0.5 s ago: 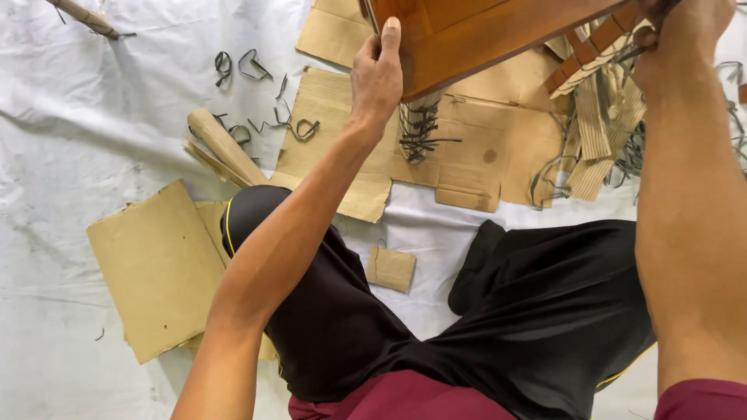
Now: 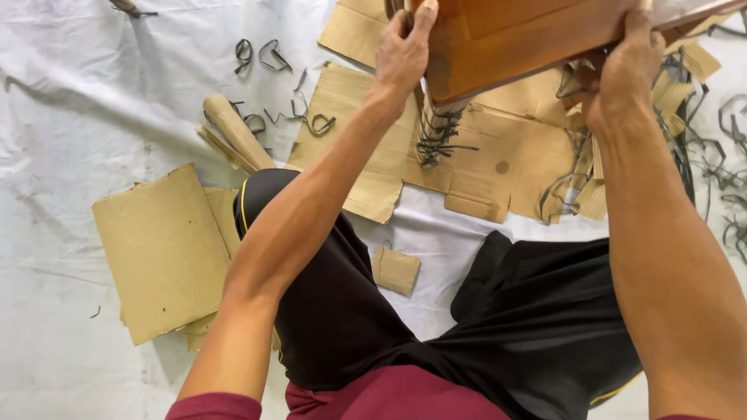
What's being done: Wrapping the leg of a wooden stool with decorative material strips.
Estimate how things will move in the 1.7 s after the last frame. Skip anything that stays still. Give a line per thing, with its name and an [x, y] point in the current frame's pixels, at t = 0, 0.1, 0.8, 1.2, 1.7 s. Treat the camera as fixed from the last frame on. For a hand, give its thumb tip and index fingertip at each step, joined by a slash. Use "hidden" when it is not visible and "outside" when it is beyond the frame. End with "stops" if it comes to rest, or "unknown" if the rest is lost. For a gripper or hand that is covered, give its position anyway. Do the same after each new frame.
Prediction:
brown wooden stool: [523, 37] [530, 35] [534, 47] [541, 44] [543, 49]
left hand: [431, 8]/[429, 35] [433, 11]/[433, 34] [471, 78]/[469, 85] [474, 58]/[468, 65] [431, 1]/[434, 13]
right hand: [646, 4]/[626, 16] [653, 5]/[627, 20] [684, 4]/[652, 27] [660, 38]/[621, 53] [652, 35]/[621, 47]

